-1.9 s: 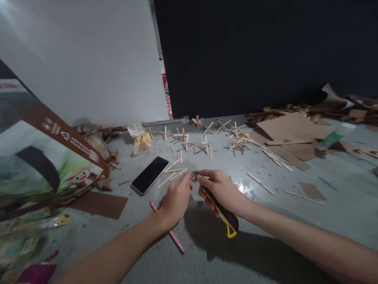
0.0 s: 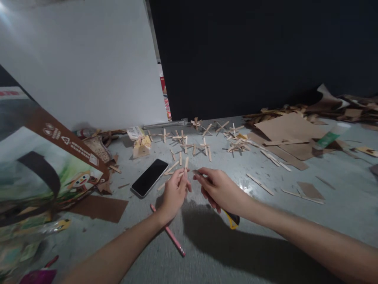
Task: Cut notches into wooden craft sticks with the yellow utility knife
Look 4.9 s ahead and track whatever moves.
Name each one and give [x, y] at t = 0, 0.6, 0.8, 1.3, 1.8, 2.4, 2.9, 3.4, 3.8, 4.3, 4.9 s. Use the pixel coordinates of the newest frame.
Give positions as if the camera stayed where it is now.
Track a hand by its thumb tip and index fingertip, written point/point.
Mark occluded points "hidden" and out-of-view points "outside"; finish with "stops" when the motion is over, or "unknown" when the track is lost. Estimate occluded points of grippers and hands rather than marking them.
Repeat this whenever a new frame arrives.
yellow and black utility knife: [217, 200] [214, 201] [216, 202] [215, 203] [213, 205] [207, 207] [209, 205] [209, 205] [210, 204] [212, 202] [212, 195]
wooden craft stick: [185, 170] [190, 172] [192, 173] [191, 174] [191, 173] [191, 174] [189, 173] [188, 175] [189, 176] [190, 177] [188, 172]
left hand: [187, 172]/[189, 174] [191, 177]/[191, 178] [192, 178]/[192, 179] [190, 178]/[190, 182] [189, 179]/[191, 182] [189, 181]/[191, 181] [190, 175]/[190, 181] [191, 172]/[188, 180] [192, 173]/[188, 181] [192, 173]/[188, 182] [191, 173]/[190, 177]
right hand: [195, 177]/[196, 185] [193, 178]/[196, 187] [194, 181]/[197, 188] [192, 181]/[194, 188] [192, 179]/[192, 184] [190, 179]/[194, 187] [190, 180]/[196, 189] [188, 181]/[194, 189] [188, 181]/[194, 189] [192, 185]/[195, 192] [195, 175]/[199, 183]

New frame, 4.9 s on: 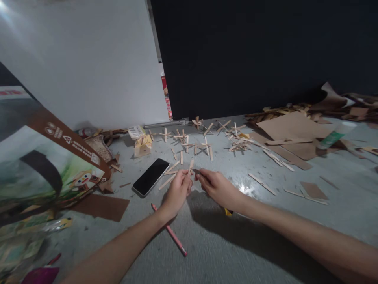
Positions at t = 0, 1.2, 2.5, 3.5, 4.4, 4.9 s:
yellow and black utility knife: [214, 195] [214, 188] [215, 197] [204, 203] [203, 202] [209, 192]
left hand: [192, 172]/[191, 176] [191, 175]/[192, 184] [187, 183]/[191, 185] [188, 176]/[189, 185] [191, 181]/[190, 187] [189, 175]/[190, 185]
right hand: [196, 175]/[200, 183] [199, 176]/[193, 181] [196, 179]/[200, 190] [194, 187]/[193, 191] [190, 179]/[191, 191] [197, 176]/[198, 183]

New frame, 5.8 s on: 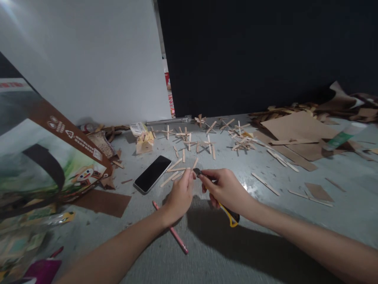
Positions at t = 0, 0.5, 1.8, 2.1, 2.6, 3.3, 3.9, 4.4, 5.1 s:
yellow and black utility knife: [216, 198] [216, 199] [220, 193] [220, 192] [217, 183] [215, 184] [217, 184] stops
left hand: [192, 174]/[194, 182] [191, 175]/[195, 180] [193, 172]/[191, 185] [195, 173]/[192, 185] [195, 176]/[193, 185] [199, 183]/[198, 188] [196, 173]/[195, 182] [199, 181]/[198, 191] [198, 178]/[199, 184]
right hand: [198, 178]/[204, 189] [197, 179]/[203, 191] [198, 176]/[201, 186] [199, 175]/[201, 185] [198, 174]/[198, 175] [199, 175]/[201, 178] [200, 173]/[200, 177] [197, 171]/[203, 178] [196, 171]/[203, 176]

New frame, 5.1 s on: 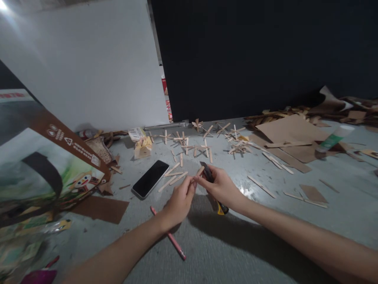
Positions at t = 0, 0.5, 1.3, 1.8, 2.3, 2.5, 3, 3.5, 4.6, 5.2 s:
yellow and black utility knife: [214, 187] [215, 189] [213, 196] [219, 197] [222, 198] [222, 198] [222, 200] [223, 204] [212, 209] [217, 208]
left hand: [195, 182]/[196, 189] [195, 182]/[195, 191] [195, 180]/[194, 192] [197, 180]/[194, 191] [197, 182]/[195, 194] [197, 181]/[194, 194] [197, 182]/[195, 194] [197, 183]/[195, 195] [191, 175]/[189, 189] [190, 176]/[190, 189]
right hand: [193, 176]/[200, 181] [191, 176]/[199, 185] [194, 179]/[196, 183] [199, 182]/[200, 188] [203, 183]/[205, 192] [202, 183]/[205, 192] [200, 183]/[205, 193] [198, 185]/[201, 194] [191, 184]/[194, 191] [193, 184]/[194, 190]

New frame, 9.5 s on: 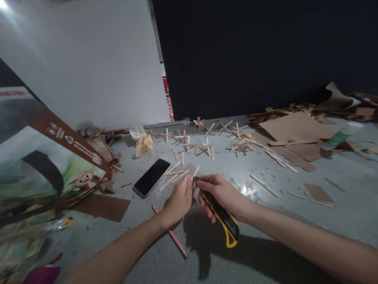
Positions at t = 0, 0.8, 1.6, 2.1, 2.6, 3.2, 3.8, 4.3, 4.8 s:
yellow and black utility knife: [217, 211] [216, 209] [216, 211] [217, 213] [216, 214] [215, 203] [218, 200] [221, 174] [221, 183]
right hand: [194, 184]/[196, 191] [193, 184]/[196, 191] [192, 183]/[190, 187] [193, 184]/[191, 190] [191, 186]/[196, 193] [195, 177]/[198, 187] [196, 182]/[200, 192] [202, 168]/[203, 168] [195, 177]/[205, 183]

